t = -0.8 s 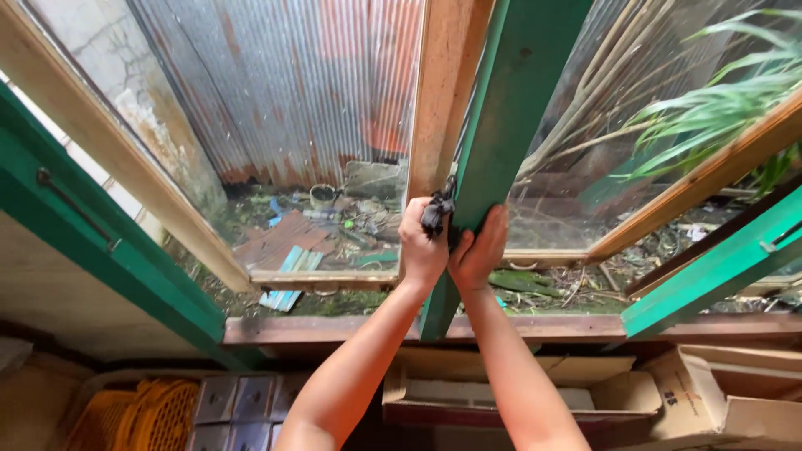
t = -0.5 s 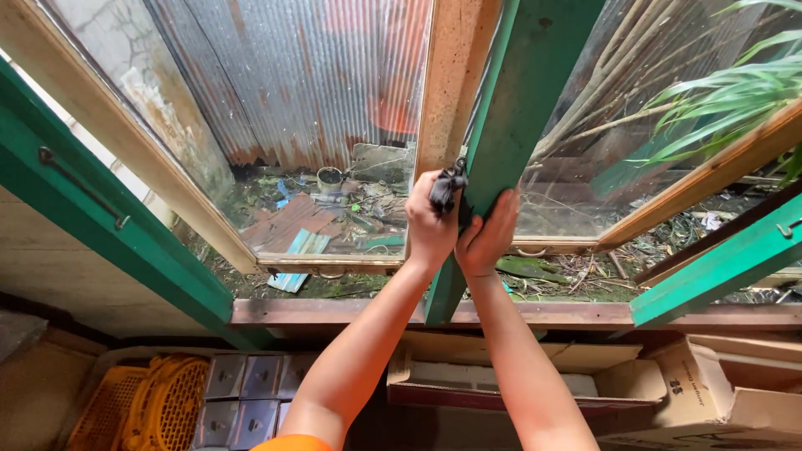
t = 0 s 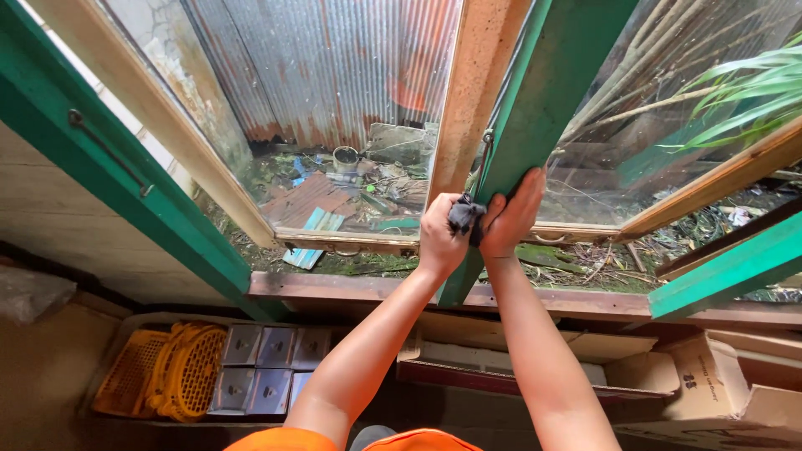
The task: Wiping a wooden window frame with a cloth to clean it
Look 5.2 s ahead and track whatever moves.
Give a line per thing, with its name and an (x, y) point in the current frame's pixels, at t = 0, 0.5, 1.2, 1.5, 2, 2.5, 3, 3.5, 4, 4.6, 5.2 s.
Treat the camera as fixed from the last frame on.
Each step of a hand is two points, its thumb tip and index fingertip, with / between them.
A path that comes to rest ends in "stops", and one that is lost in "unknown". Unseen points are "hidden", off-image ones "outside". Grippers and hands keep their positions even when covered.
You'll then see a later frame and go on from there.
dark cloth: (466, 218) (474, 222) (472, 229) (471, 269) (517, 277) (457, 162) (445, 181) (447, 185) (545, 198) (519, 234) (499, 288)
metal window hook: (482, 165) (483, 166) (482, 172) (482, 183) (471, 176) (451, 219) (482, 154) (485, 141) (467, 181) (481, 175) (483, 174)
metal window hook: hidden hidden hidden hidden hidden hidden hidden hidden hidden (537, 183) (530, 203)
left hand: (471, 213)/(467, 205) (480, 231)/(475, 219) (475, 236)/(473, 218) (484, 221)/(492, 238) (460, 216)/(461, 247) (453, 220)/(453, 264) (443, 231)/(452, 265) (447, 228)/(453, 251) (450, 223)/(452, 259) (480, 222)/(487, 237) (525, 217)/(543, 214)
right hand: (497, 198)/(536, 168) (498, 210)/(531, 177) (466, 254)/(484, 229) (485, 280)/(473, 263) (516, 269)/(521, 261) (471, 166)/(462, 164) (459, 183)/(446, 181) (461, 193)/(449, 187) (564, 190)/(552, 198) (526, 226)/(519, 227) (516, 295)/(531, 242)

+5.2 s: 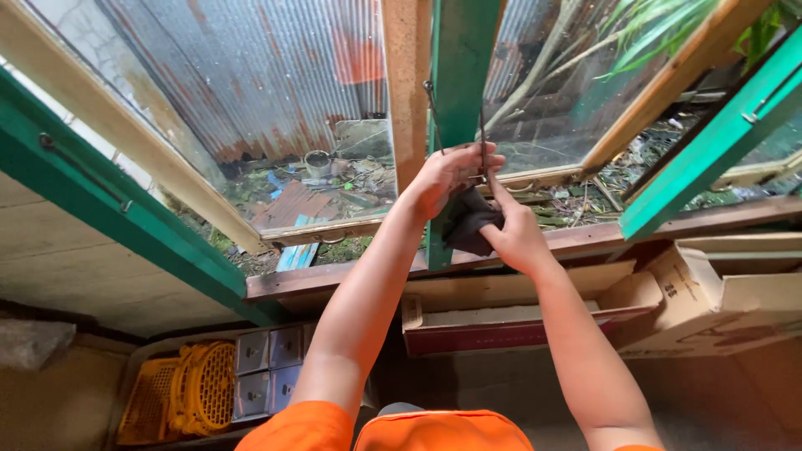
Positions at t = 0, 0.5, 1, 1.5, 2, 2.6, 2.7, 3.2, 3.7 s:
dark cloth: (471, 222) (501, 83) (502, 70) (492, 74) (495, 65) (485, 108) (491, 105) (488, 123) (495, 163)
left hand: (479, 150)/(495, 147) (472, 153)/(489, 152) (471, 154)/(487, 149) (471, 161)/(487, 151) (472, 160)/(490, 148) (469, 164)/(486, 152) (470, 163)/(488, 151) (470, 168)/(483, 155) (459, 170)/(480, 166)
right hand: (486, 224)/(490, 175) (500, 95)/(502, 74) (500, 86)/(496, 65) (480, 91)/(472, 82) (484, 74)/(475, 63) (484, 117)/(479, 116) (488, 111)/(478, 103) (480, 136)/(487, 122) (486, 170)/(491, 168)

